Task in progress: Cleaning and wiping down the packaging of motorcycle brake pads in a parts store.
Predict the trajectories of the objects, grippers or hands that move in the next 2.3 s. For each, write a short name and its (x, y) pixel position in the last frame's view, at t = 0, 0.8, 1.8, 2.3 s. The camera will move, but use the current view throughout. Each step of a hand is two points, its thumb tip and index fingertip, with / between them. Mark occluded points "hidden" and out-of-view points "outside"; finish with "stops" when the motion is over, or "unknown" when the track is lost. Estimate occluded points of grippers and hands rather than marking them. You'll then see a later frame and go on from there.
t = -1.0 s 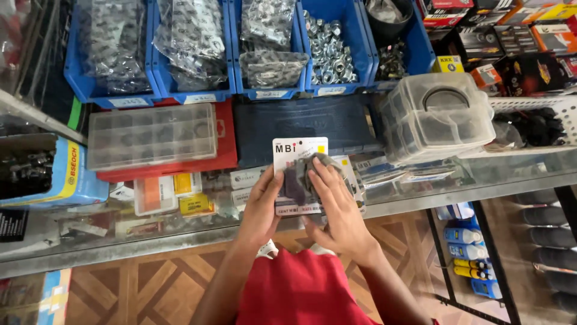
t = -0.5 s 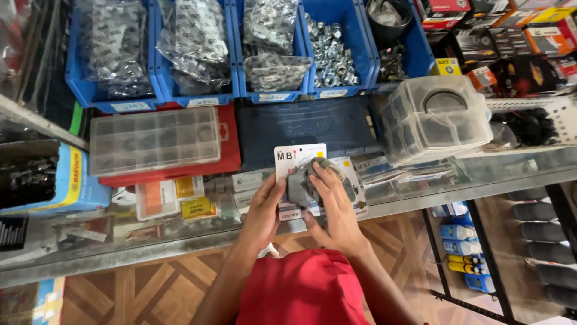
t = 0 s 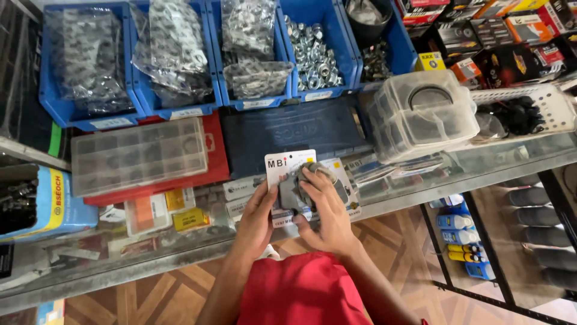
white MBI brake pad package: (292, 187) (316, 181) (322, 193) (325, 193)
grey-brown wiping cloth: (309, 180) (320, 160) (377, 198) (381, 200)
left hand: (274, 186)/(278, 173) (296, 188)/(301, 172) (315, 207)/(305, 189) (320, 208)/(309, 190)
right hand: (295, 215)/(300, 181) (304, 212)/(297, 168) (397, 228)/(384, 213) (401, 228)/(387, 208)

